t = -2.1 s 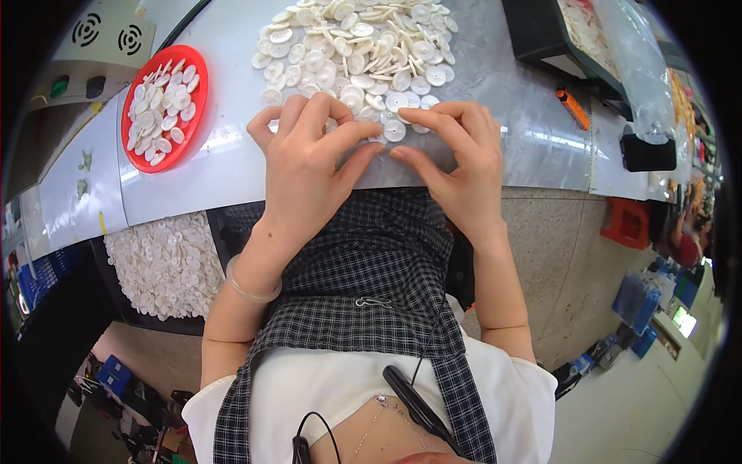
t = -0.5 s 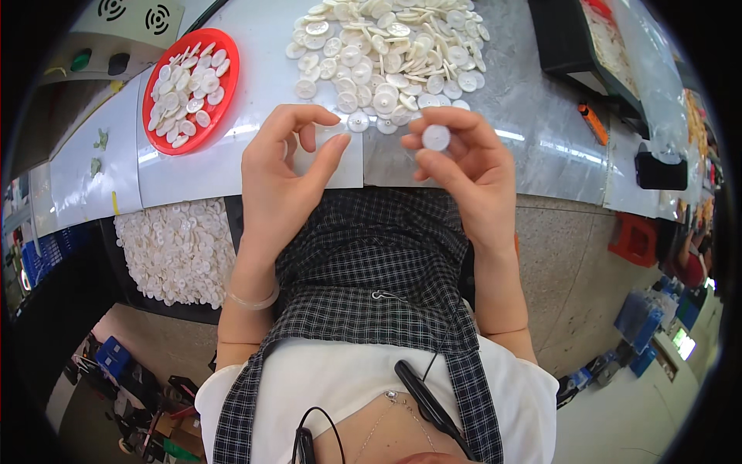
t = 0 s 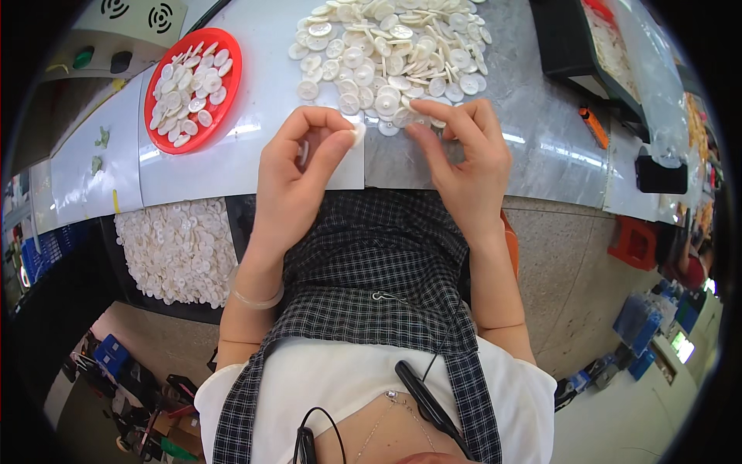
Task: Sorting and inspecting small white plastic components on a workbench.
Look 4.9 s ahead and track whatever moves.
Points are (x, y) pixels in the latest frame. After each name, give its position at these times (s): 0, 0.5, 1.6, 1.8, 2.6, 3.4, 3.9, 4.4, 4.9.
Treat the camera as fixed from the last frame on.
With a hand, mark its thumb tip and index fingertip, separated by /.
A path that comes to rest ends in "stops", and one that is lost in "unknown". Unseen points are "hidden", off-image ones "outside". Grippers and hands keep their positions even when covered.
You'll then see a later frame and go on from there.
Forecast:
white plastic gear: hidden (334, 179) (319, 162) (317, 159) (318, 156) (299, 154) hidden hidden hidden
white plastic gear: (447, 135) (455, 131) (472, 124) (476, 123) (464, 137) (461, 137) hidden hidden hidden
white plastic gear: (357, 133) (337, 137) (321, 104) (354, 124) (360, 123) hidden hidden hidden hidden
white plastic gear: hidden (411, 106) (424, 99) (430, 100) (462, 99) (459, 96) hidden hidden hidden
white plastic gear: hidden (382, 110) (382, 110) (382, 110) (382, 110) (382, 110) (382, 110) (398, 124) (395, 134)
white plastic gear: hidden hidden hidden hidden (424, 156) (424, 156) (424, 156) (430, 159) (453, 145)
left hand: (350, 136)/(347, 133) (326, 138)/(362, 139) (318, 116)/(326, 98) (365, 142)/(354, 112) (369, 139)/(348, 105) (347, 136)/(339, 116) (382, 158)/(377, 122) (393, 139)/(393, 108) (400, 158)/(378, 120)
right hand: (416, 131)/(419, 107) (421, 112)/(424, 101) (436, 102)/(438, 98) (443, 98)/(437, 96) (469, 102)/(444, 102) (462, 103)/(444, 105) (472, 141)/(462, 130) (427, 162)/(434, 147) (438, 155)/(431, 125)

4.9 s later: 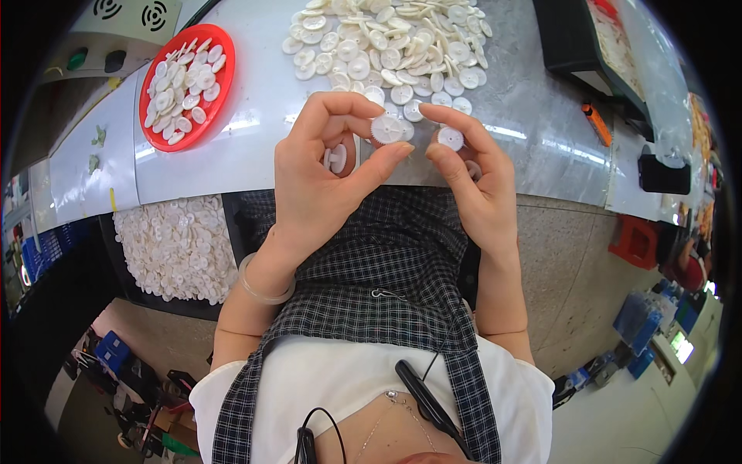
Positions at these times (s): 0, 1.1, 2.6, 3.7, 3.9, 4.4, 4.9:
white plastic gear: (388, 129) (338, 116) hidden hidden hidden hidden hidden
white plastic gear: (450, 139) (433, 152) hidden hidden hidden hidden hidden
white plastic gear: (375, 133) (375, 133) (330, 109) hidden hidden hidden hidden
white plastic gear: hidden hidden (430, 134) (417, 139) (424, 130) (459, 127) (440, 130)
left hand: (396, 153)/(372, 114) (342, 127)/(348, 104) (315, 106)/(332, 122) (355, 127)/(374, 122) (372, 147)/(372, 117) (376, 157)/(368, 115) (370, 153)/(363, 115)
right hand: (435, 150)/(427, 119) (408, 171)/(433, 138) (432, 134)/(441, 135) (384, 139)/(386, 126) (398, 140)/(406, 107) (496, 100)/(442, 109) (463, 112)/(430, 120)

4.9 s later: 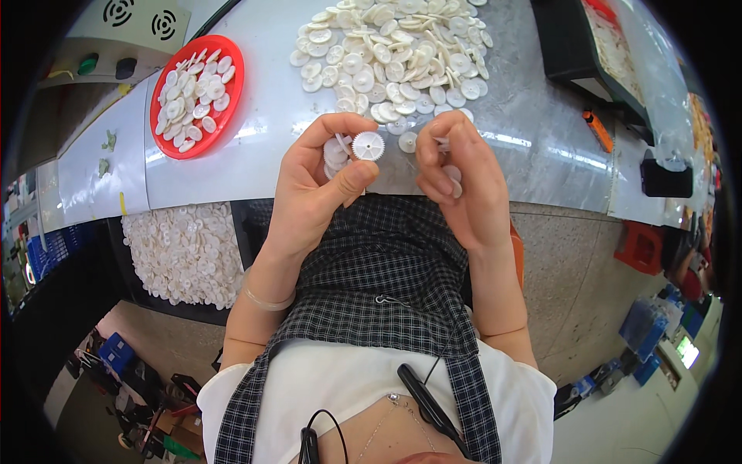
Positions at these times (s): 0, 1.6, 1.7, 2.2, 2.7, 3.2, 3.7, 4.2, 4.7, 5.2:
white plastic gear: (408, 142) (467, 137) (467, 137) (475, 133) hidden hidden hidden hidden hidden hidden
white plastic gear: hidden (377, 131) (374, 130) (326, 161) hidden hidden hidden hidden hidden hidden
white plastic gear: hidden hidden hidden (391, 111) (391, 111) (391, 116) (348, 107) (365, 126) (304, 149) (219, 152)
white plastic gear: hidden (465, 117) (465, 117) (465, 117) (465, 117) (463, 119) (476, 123) (466, 126) (313, 54) hidden
left hand: (375, 165)/(369, 128) (360, 132)/(392, 135) (356, 132)/(388, 133) (322, 114)/(340, 146) (376, 127)/(372, 113) (389, 125)/(381, 116) (328, 102)/(370, 106) (352, 122)/(388, 127) (298, 150)/(329, 146) (207, 156)/(224, 149)
right hand: (465, 124)/(433, 133) (470, 143)/(467, 137) (477, 139)/(464, 138) (485, 132)/(464, 135) (539, 138)/(518, 140) (469, 126)/(474, 118) (486, 124)/(476, 135) (479, 124)/(457, 131) (334, 39)/(347, 77) (224, 28)/(232, 44)

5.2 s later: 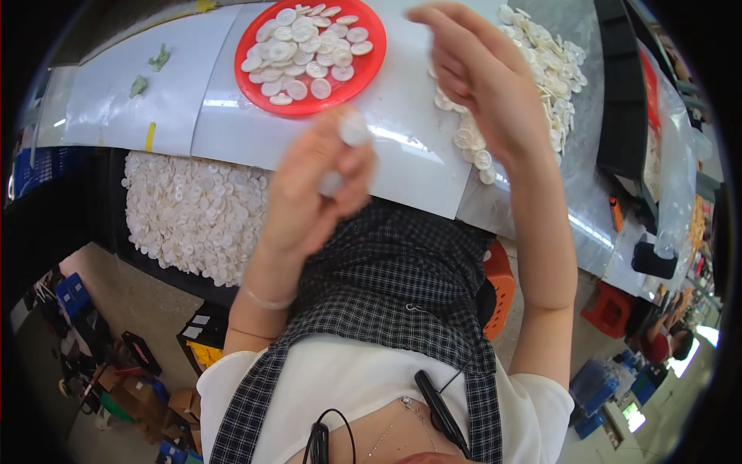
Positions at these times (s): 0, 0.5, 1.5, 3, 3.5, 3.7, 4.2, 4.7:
white plastic gear: (487, 175) (486, 172) (545, 179) hidden hidden hidden hidden hidden
left hand: (331, 124)/(353, 125) (429, 137)/(428, 124) (461, 163)/(463, 140) (433, 136)/(431, 111) (450, 137)/(438, 132) (437, 137)/(424, 132) (401, 136)/(396, 115) (417, 148)/(412, 122)
right hand: (433, 13)/(406, 25) (489, 176)/(499, 167) (543, 177)/(533, 174) (503, 167)/(512, 161) (478, 161)/(485, 145) (475, 165)/(481, 154) (450, 178)/(461, 153) (447, 175)/(463, 149)

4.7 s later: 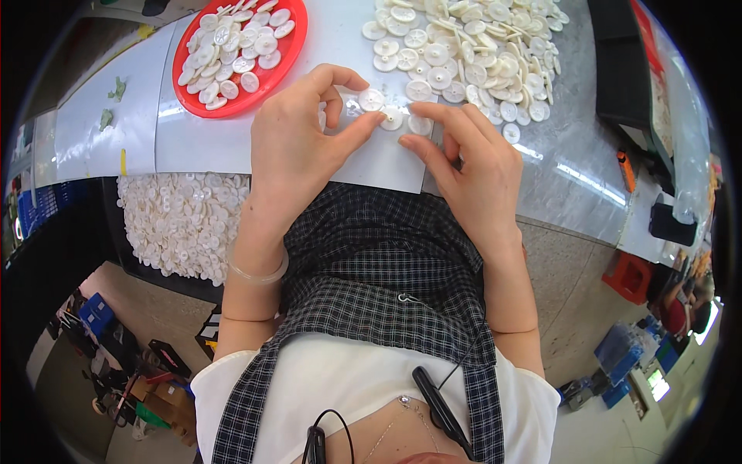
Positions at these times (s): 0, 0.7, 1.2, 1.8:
white plastic gear: (371, 100) (332, 112) (342, 120) (336, 117)
white plastic gear: (420, 123) (437, 140) (437, 140) (458, 141)
left hand: (369, 120)/(358, 92) (352, 114)/(364, 107) (387, 126)/(380, 108) (385, 119)/(383, 116)
right hand: (410, 144)/(423, 112) (411, 161)/(440, 121) (410, 171)/(442, 124) (438, 162)/(460, 123)

